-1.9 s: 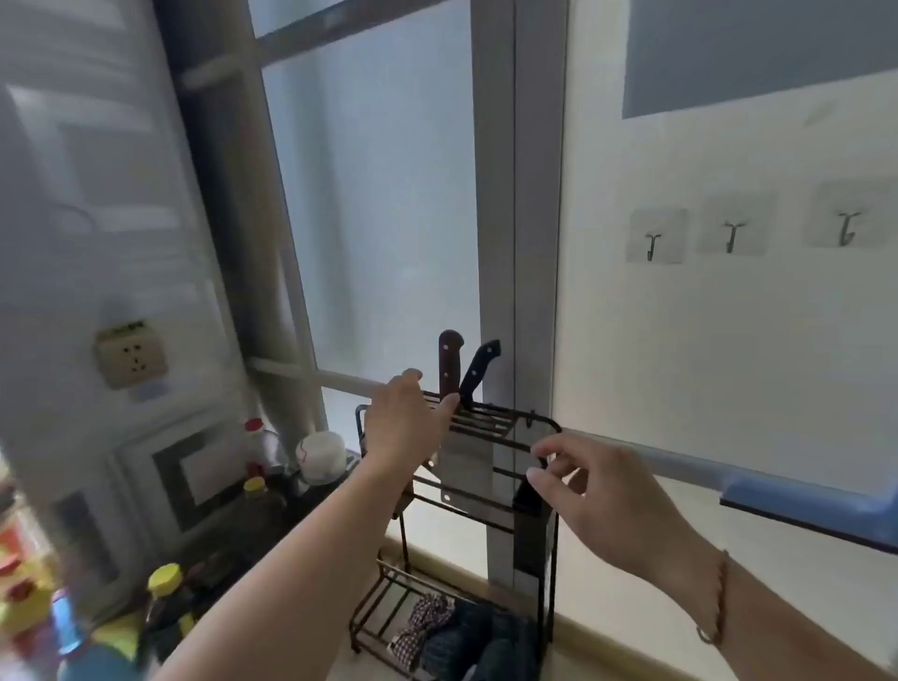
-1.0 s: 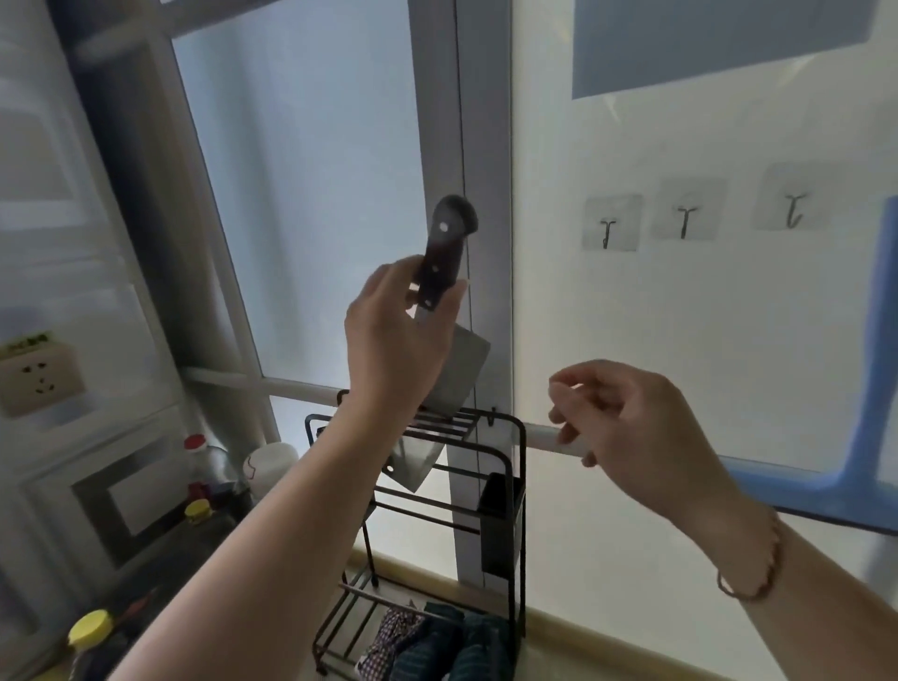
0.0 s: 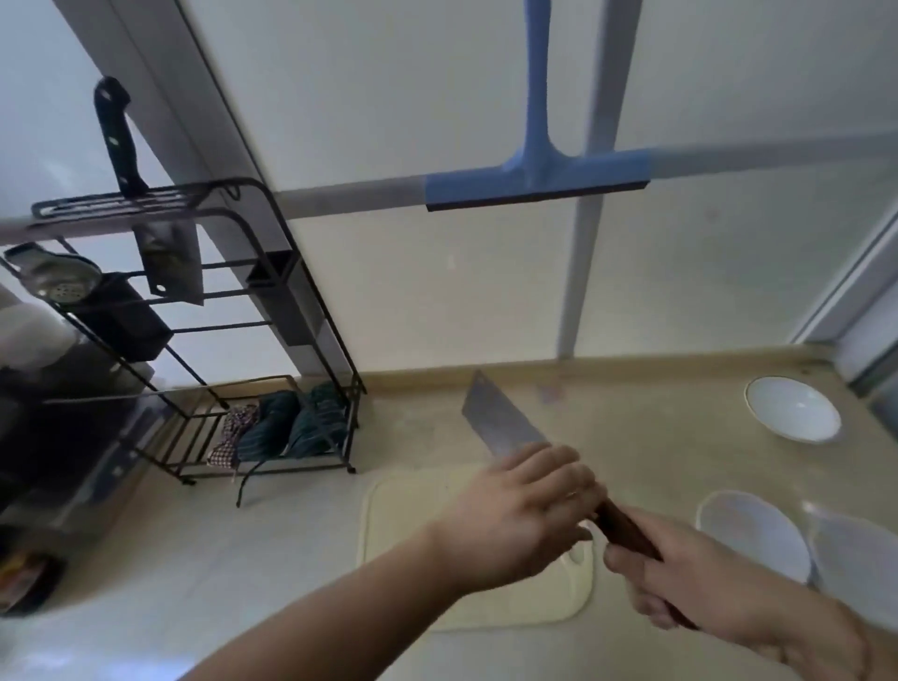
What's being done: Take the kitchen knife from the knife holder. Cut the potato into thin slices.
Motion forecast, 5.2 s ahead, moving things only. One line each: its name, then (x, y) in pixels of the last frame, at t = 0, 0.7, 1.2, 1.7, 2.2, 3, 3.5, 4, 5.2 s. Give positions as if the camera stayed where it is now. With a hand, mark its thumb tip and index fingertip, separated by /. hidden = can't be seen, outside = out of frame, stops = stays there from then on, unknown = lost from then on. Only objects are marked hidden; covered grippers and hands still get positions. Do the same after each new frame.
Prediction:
cleaver with brown wooden handle: (530, 449) (527, 569) (530, 557) (522, 567) (518, 558) (515, 550) (515, 556) (508, 511) (491, 514)
potato: (435, 534) (463, 552) (493, 538) (483, 555) stops
left hand: (588, 509)/(589, 479) (478, 560)/(467, 509) (507, 564)/(499, 506) (496, 557)/(499, 524) (497, 554)/(501, 516) (495, 554)/(489, 521) stops
right hand: (601, 552)/(584, 542) (544, 623)/(551, 662) (549, 597)/(550, 644) (536, 610)/(537, 623) (531, 594)/(537, 622) (537, 580)/(545, 612) (531, 586)/(542, 618) (527, 539)/(534, 582) (505, 543)/(509, 575)

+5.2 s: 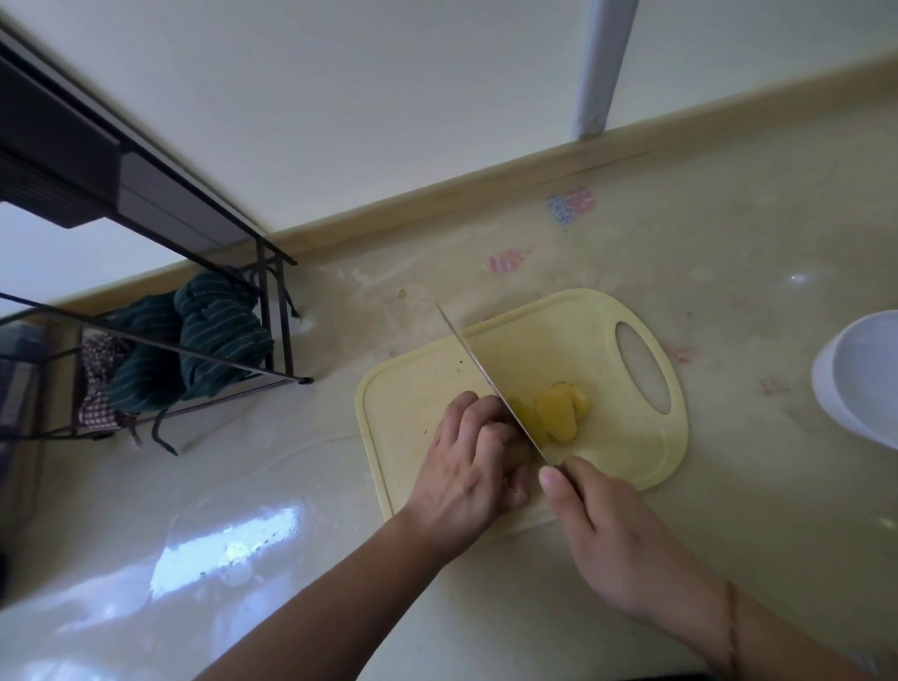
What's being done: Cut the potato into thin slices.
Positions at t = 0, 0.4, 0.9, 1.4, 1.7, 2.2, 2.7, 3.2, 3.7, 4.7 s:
cleaver with brown wooden handle: (514, 416) (539, 407) (549, 474) (529, 456) (506, 424) (531, 407) (535, 476) (529, 481) (496, 417) (502, 455)
left hand: (522, 454)/(512, 425) (520, 458)/(505, 426) (517, 459)/(495, 421) (517, 457)/(501, 422) (516, 454)/(503, 422) (512, 466)/(498, 429) (511, 462)/(491, 420) (512, 463)/(494, 420) (512, 464)/(496, 424) (496, 464)/(489, 432)
right hand: (547, 474)/(556, 508) (586, 468)/(600, 517) (608, 567)/(609, 567) (588, 543)/(583, 552) (542, 492)/(557, 528) (572, 463)/(581, 511) (597, 574)/(602, 584) (624, 622)/(584, 570) (529, 486)/(545, 521) (553, 555)/(558, 573)

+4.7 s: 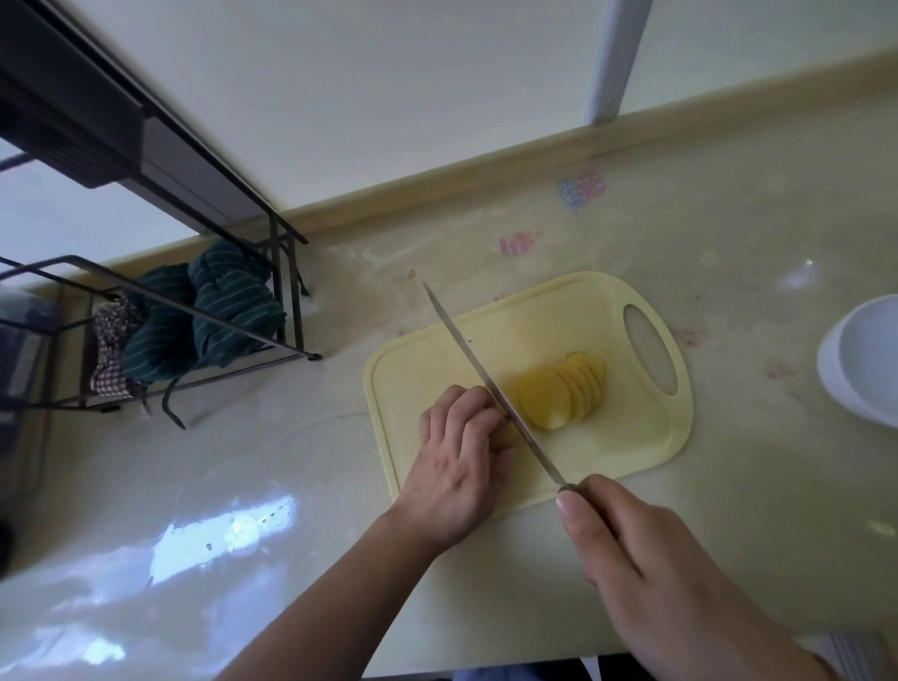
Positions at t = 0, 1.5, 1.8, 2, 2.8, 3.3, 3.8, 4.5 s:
cleaver with brown wooden handle: (516, 418) (512, 369) (515, 368) (522, 397) (522, 435) (519, 441) (496, 402) (505, 380)
potato: (516, 413) (507, 416) (511, 412) (513, 409) (520, 408) (522, 406) (520, 405) (531, 401)
right hand: (568, 510)/(570, 533) (554, 412)/(561, 463) (553, 418)/(561, 468) (571, 459)/(575, 506) (584, 535)/(580, 533) (601, 550)/(590, 556) (530, 468)/(545, 507) (543, 430)/(554, 479)

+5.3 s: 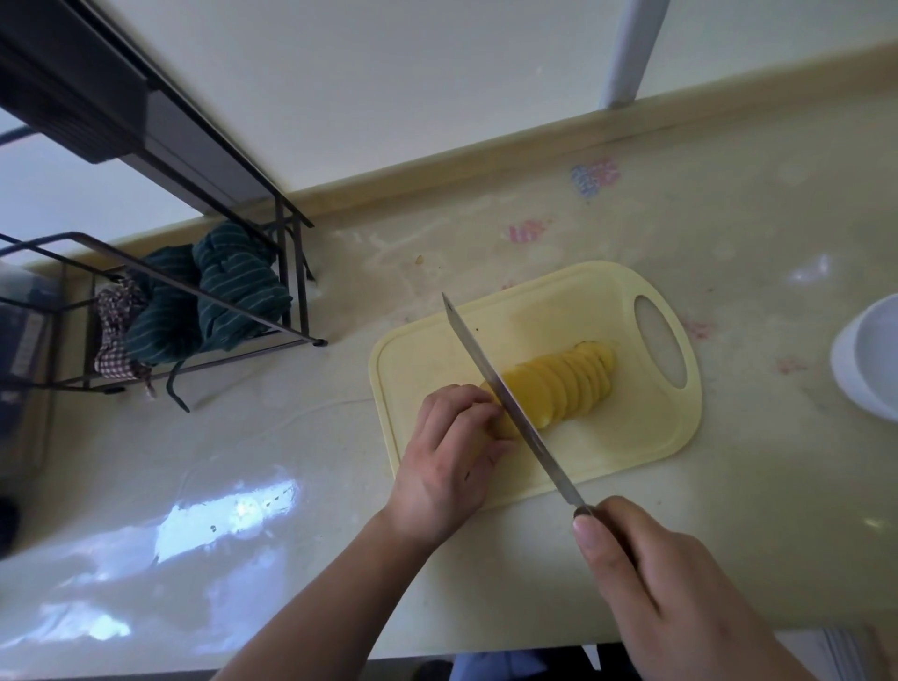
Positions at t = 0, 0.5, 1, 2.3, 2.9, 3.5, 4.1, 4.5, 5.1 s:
cleaver with brown wooden handle: (532, 435) (533, 432) (502, 387) (526, 420) (524, 416) (494, 387) (507, 382) (510, 408) (500, 413)
left hand: (502, 430)/(492, 407) (502, 420)/(495, 409) (503, 424)/(496, 403) (502, 420)/(494, 408) (498, 413)/(494, 403) (495, 418)/(488, 403) (479, 427)/(482, 405) (482, 423)/(471, 409) (468, 419)/(467, 409)
right hand: (602, 545)/(581, 538) (589, 536)/(574, 533) (535, 451)/(544, 489) (576, 514)/(568, 521) (570, 493)/(577, 536) (523, 450)/(531, 489) (554, 454)/(562, 505) (563, 489)/(564, 529) (549, 493)/(563, 535)

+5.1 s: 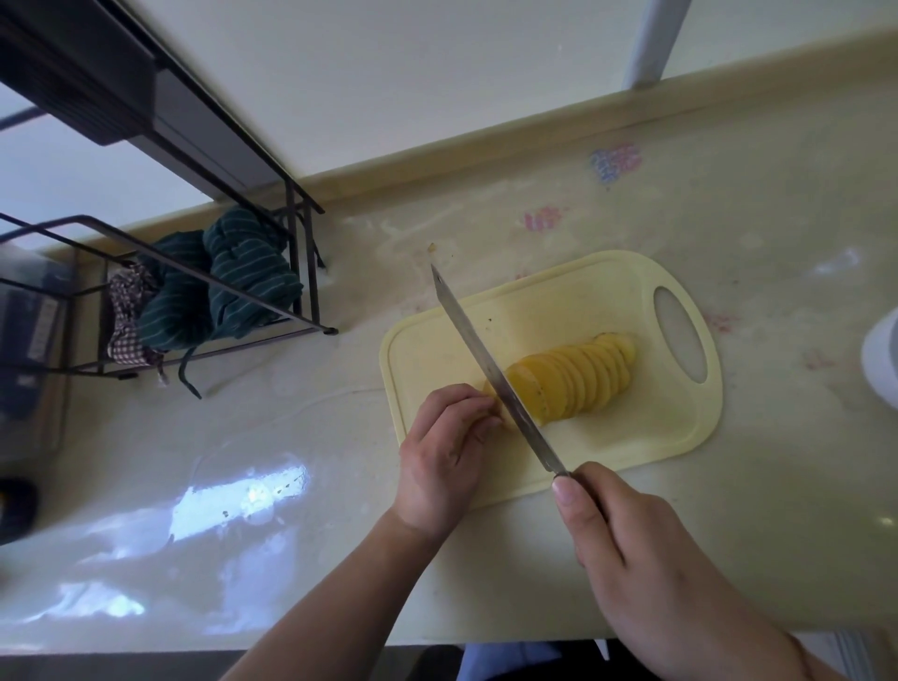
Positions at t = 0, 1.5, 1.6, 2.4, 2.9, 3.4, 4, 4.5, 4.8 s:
cleaver with brown wooden handle: (515, 407) (516, 388) (519, 392) (517, 383) (506, 376) (487, 377) (578, 367) (740, 381) (739, 383)
potato: (553, 383) (555, 382) (556, 383) (557, 381) (555, 381) (556, 384) (534, 397) (599, 375) (604, 368)
left hand: (479, 411)/(479, 401) (485, 404)/(481, 390) (484, 404)/(481, 390) (478, 398)/(478, 391) (467, 401)/(473, 391) (474, 409)/(472, 399) (520, 425)/(492, 389) (630, 409)/(601, 320) (634, 388)/(605, 320)
right hand: (566, 491)/(579, 532) (571, 467)/(585, 514) (574, 469)/(583, 522) (571, 457)/(589, 512) (550, 439)/(571, 495) (522, 439)/(529, 479) (626, 427)/(628, 500) (803, 444)/(762, 513) (809, 447)/(764, 505)

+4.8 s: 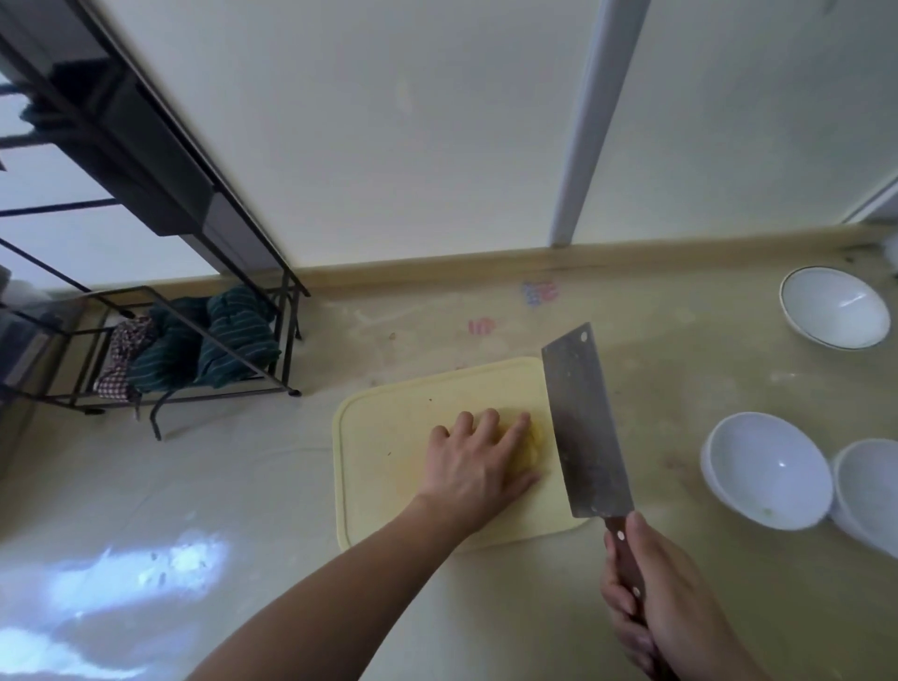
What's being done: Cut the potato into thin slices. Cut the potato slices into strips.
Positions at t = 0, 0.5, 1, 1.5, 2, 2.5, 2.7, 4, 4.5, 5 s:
cleaver with brown wooden handle: (593, 463) (586, 450) (540, 445) (530, 445) (548, 456) (531, 465) (534, 467) (522, 466) (512, 455) (513, 454)
potato: (512, 448) (484, 442) (385, 423) (362, 426) (373, 430) stops
small stack of potato slices: hidden hidden hidden hidden (483, 466) (498, 450) (499, 453) (497, 456) stops
left hand: (535, 468)/(519, 410) (526, 453)/(515, 409) (422, 437)/(409, 400) (430, 426)/(425, 396) (506, 479)/(480, 456) (505, 461)/(499, 453) (502, 465)/(498, 452) (492, 460)/(495, 459) (492, 459)/(495, 456) (489, 465)/(491, 462)
right hand: (629, 512)/(611, 564) (615, 493)/(598, 545) (567, 490)/(566, 554) (547, 486)/(540, 543) (581, 503)/(588, 545) (566, 522)/(568, 547) (573, 525)/(575, 555) (566, 531)/(561, 553) (542, 506)/(556, 540) (551, 512)/(559, 548)

